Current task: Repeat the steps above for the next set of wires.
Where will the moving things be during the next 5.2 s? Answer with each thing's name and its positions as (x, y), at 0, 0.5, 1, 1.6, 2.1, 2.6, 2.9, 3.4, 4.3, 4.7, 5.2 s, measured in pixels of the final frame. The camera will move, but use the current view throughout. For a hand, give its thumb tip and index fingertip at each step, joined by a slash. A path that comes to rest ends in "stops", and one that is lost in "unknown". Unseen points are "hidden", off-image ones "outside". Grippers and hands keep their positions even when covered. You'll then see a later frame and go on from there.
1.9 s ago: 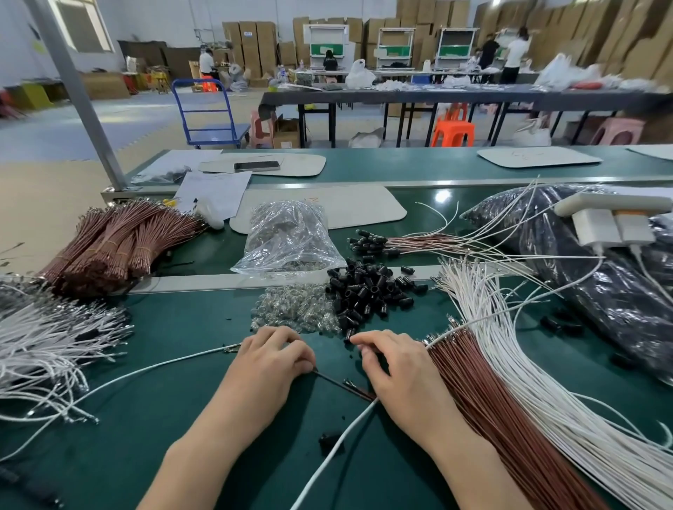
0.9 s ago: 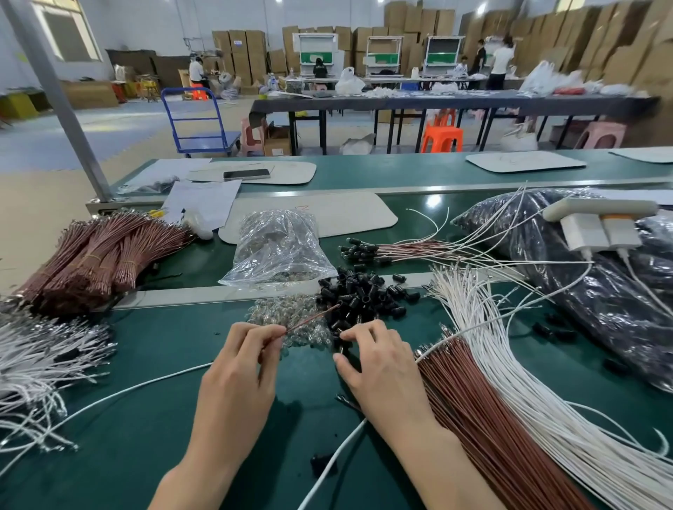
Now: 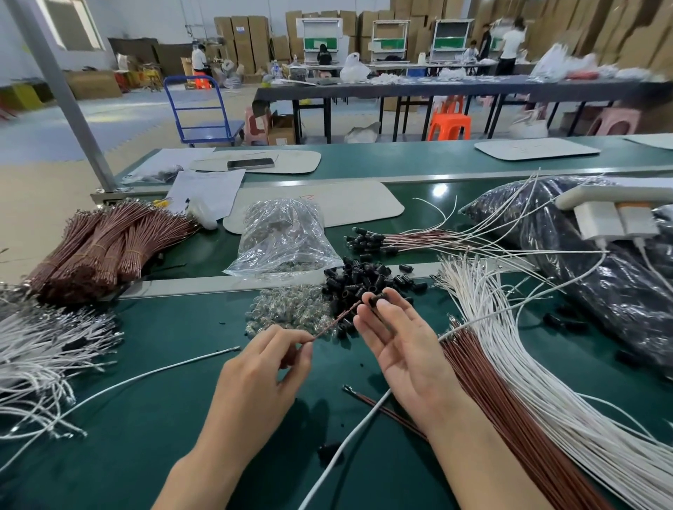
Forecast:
brown wire: (319, 334) (319, 334) (305, 341) (329, 329) (367, 301) (385, 288) (387, 281) (398, 282) (595, 305) (613, 301) (604, 295)
black plastic socket shell: (376, 301) (360, 307) (337, 320) (351, 313) (342, 319) (341, 322) (340, 323) (346, 321) (523, 300) (520, 301) (512, 301)
white wire: hidden hidden hidden hidden hidden hidden hidden hidden hidden (472, 327) (446, 293)
left hand: (307, 343)/(310, 344) (305, 343)/(306, 344) (309, 343)/(305, 338) (309, 345)/(308, 342) (312, 348)/(310, 341) (305, 345)/(307, 347) (304, 344)/(307, 348) (315, 349)/(316, 353) (444, 293)/(428, 312) (456, 293)/(454, 305) (394, 211)/(403, 225)
right hand: (377, 304)/(379, 290) (361, 312)/(357, 290) (336, 323)/(332, 307) (347, 318)/(345, 302) (341, 323)/(337, 307) (340, 326)/(335, 310) (341, 327)/(334, 309) (348, 323)/(339, 300) (528, 304)/(537, 289) (527, 304)/(534, 290) (519, 301)/(521, 288)

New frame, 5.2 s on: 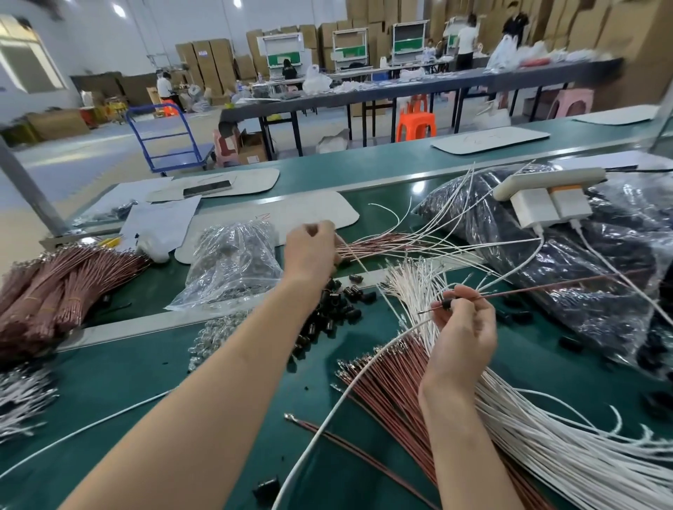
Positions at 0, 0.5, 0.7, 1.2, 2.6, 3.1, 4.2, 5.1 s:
brown wire: (531, 288) (421, 277) (415, 276) (393, 282) (401, 293) (400, 295) (367, 293) (336, 294)
black plastic socket shell: (448, 304) (371, 306) (358, 312) (329, 326) (352, 309) (351, 310) (308, 334) (280, 356)
white wire: (389, 303) (249, 332) (195, 343) (229, 331) (216, 371) (220, 371) (249, 374) (322, 307)
left hand: (327, 226)/(337, 239) (123, 332)/(131, 329) (123, 379)/(144, 374) (236, 332)/(235, 319) (213, 372)/(217, 378) (218, 373)/(222, 380) (258, 376)/(258, 365) (261, 386)/(260, 384)
right hand: (456, 303)/(454, 290) (377, 305)/(370, 294) (364, 310)/(357, 300) (328, 324)/(326, 314) (355, 314)/(354, 291) (353, 315)/(351, 294) (313, 336)/(305, 315) (284, 358)/(272, 335)

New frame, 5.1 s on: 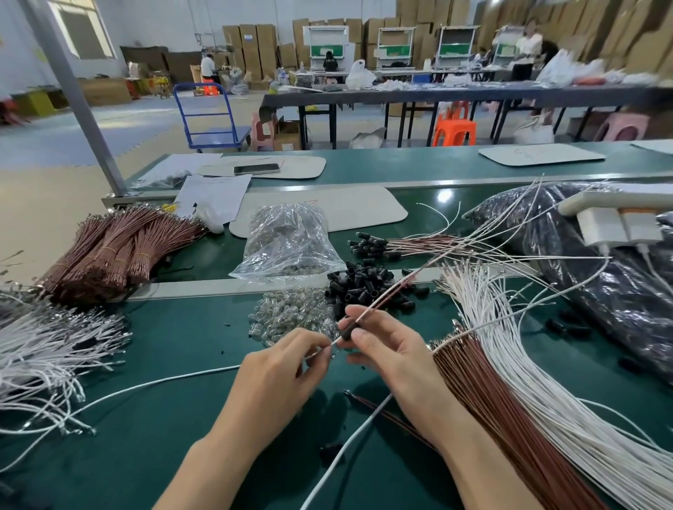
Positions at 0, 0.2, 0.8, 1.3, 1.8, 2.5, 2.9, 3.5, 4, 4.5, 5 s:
brown wire: (410, 280) (436, 282) (427, 285) (417, 288) (415, 287) (419, 285) (417, 296) (420, 297) (422, 307) (424, 314) (423, 307)
black plastic socket shell: (350, 330) (378, 312) (370, 318) (363, 321) (360, 322) (354, 326) (357, 325) (358, 327) (360, 328) (361, 332) (364, 326)
white wire: (394, 290) (390, 302) (401, 291) (415, 270) (414, 269) (419, 265) (417, 263) (419, 264) (425, 268) (430, 270) (428, 263)
left hand: (329, 355)/(328, 353) (314, 352)/(316, 347) (322, 350)/(325, 346) (314, 334)/(331, 335) (327, 343)/(334, 351) (331, 350)/(334, 352) (332, 351)/(332, 354) (335, 351)/(337, 354) (333, 348)/(334, 353) (334, 352)/(332, 355) (338, 351)/(340, 351)
right hand: (353, 333)/(345, 310) (380, 316)/(375, 293) (372, 320)/(368, 298) (367, 323)/(359, 301) (363, 324)/(356, 301) (357, 326)/(351, 305) (342, 337)/(343, 309) (337, 342)/(338, 320) (337, 338)/(332, 339) (336, 340)/(332, 339) (340, 334)/(335, 336)

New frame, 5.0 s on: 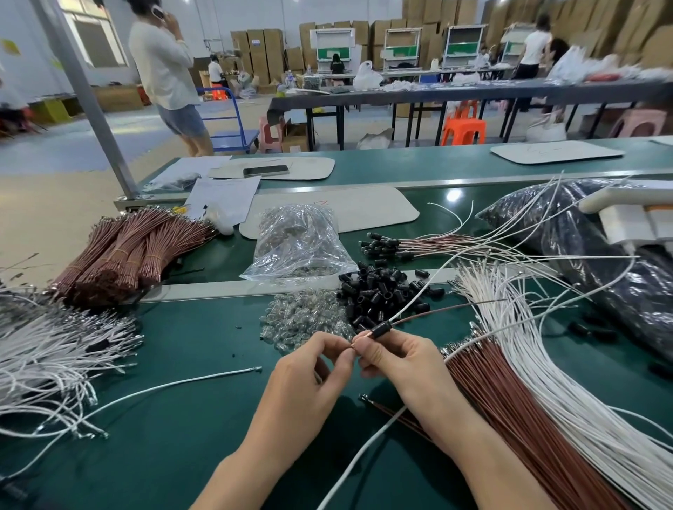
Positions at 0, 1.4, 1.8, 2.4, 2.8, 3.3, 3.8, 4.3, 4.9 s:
brown wire: (442, 309) (454, 319) (448, 321) (442, 320) (442, 320) (442, 318) (442, 318) (442, 314) (437, 325)
black plastic socket shell: (380, 329) (401, 318) (395, 322) stops
white wire: (447, 264) (462, 287) (458, 291) (455, 294) (455, 294) (455, 294) (454, 296) (454, 293) (454, 301)
clear plastic insert: hidden (341, 333) (345, 332) (358, 337) (357, 337) (357, 339) (358, 343) (353, 337) (354, 333)
left hand: (354, 355)/(354, 355) (344, 344)/(354, 327) (341, 339)/(344, 328) (350, 342)/(357, 334) (351, 342)/(355, 338) (351, 345)/(355, 343) (352, 347)/(355, 342) (350, 346)/(355, 344) (352, 338)/(355, 333)
right hand: (355, 337)/(349, 340) (381, 324)/(366, 324) (372, 328)/(359, 331) (368, 327)/(355, 331) (367, 327)/(356, 331) (366, 327)/(353, 330) (365, 332)/(353, 332) (359, 337)/(348, 336) (361, 328)/(349, 332)

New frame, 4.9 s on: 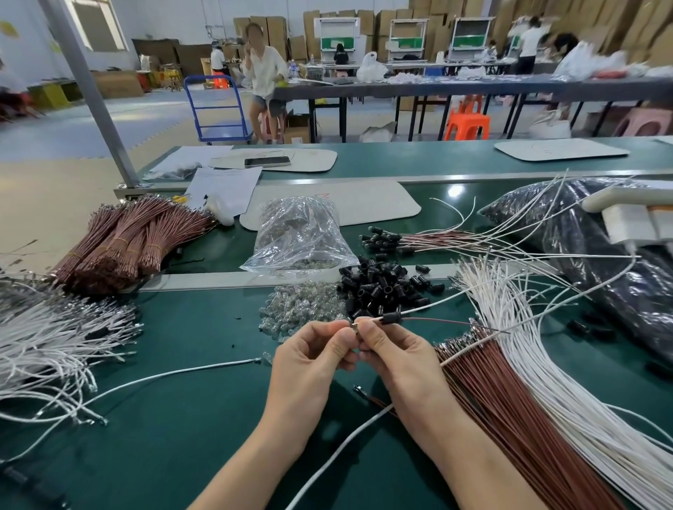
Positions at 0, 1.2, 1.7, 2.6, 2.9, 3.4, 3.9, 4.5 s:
brown wire: (436, 320) (430, 335) (432, 336) (435, 331) (435, 332) (435, 330) (438, 316) (432, 324)
black plastic socket shell: (391, 318) (389, 324) (390, 326) (387, 324) (388, 325) (386, 322) (366, 322) (354, 330)
white wire: (454, 297) (455, 306) (457, 306) (457, 302) (460, 303) (459, 302) (448, 293) (442, 304)
left hand: (352, 332)/(354, 326) (355, 340)/(352, 329) (355, 341)/(353, 330) (357, 343)/(352, 329) (354, 345)/(354, 332) (353, 341)/(351, 332) (350, 338)/(348, 332) (346, 342)/(345, 333)
right hand: (361, 322)/(349, 325) (362, 321)/(351, 326) (362, 323)/(348, 327) (360, 316)/(339, 327) (361, 320)/(346, 329) (362, 318)/(348, 324) (374, 317)/(361, 312) (364, 322)/(353, 322)

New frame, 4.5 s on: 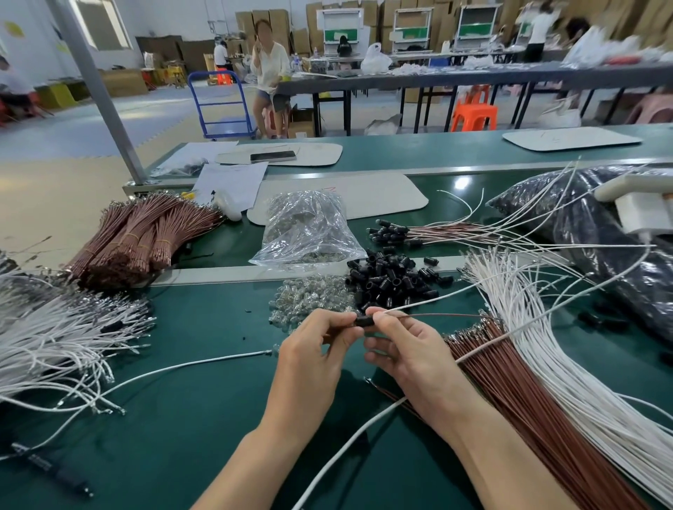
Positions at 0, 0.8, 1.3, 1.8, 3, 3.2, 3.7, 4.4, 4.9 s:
brown wire: (442, 314) (440, 320) (441, 320) (443, 302) (435, 318) (436, 322) (434, 319) (339, 302) (357, 262)
black plastic socket shell: (364, 321) (338, 325) (337, 327) (352, 323) (328, 334) (328, 335) (328, 333) (220, 298) (262, 275)
white wire: (452, 294) (447, 311) (449, 311) (449, 298) (440, 306) (442, 307) (437, 308) (350, 301) (368, 262)
left hand: (356, 333)/(355, 324) (354, 320)/(339, 347) (347, 319)/(345, 353) (360, 331)/(368, 316) (345, 315)/(330, 355) (341, 317)/(339, 349) (339, 320)/(336, 352) (211, 297)/(225, 306) (264, 281)/(270, 271)
right hand: (373, 314)/(362, 313) (369, 320)/(361, 317) (371, 321)/(364, 319) (372, 312)/(353, 318) (353, 323)/(340, 331) (352, 323)/(341, 334) (351, 324)/(340, 337) (390, 300)/(376, 294) (485, 252)/(457, 251)

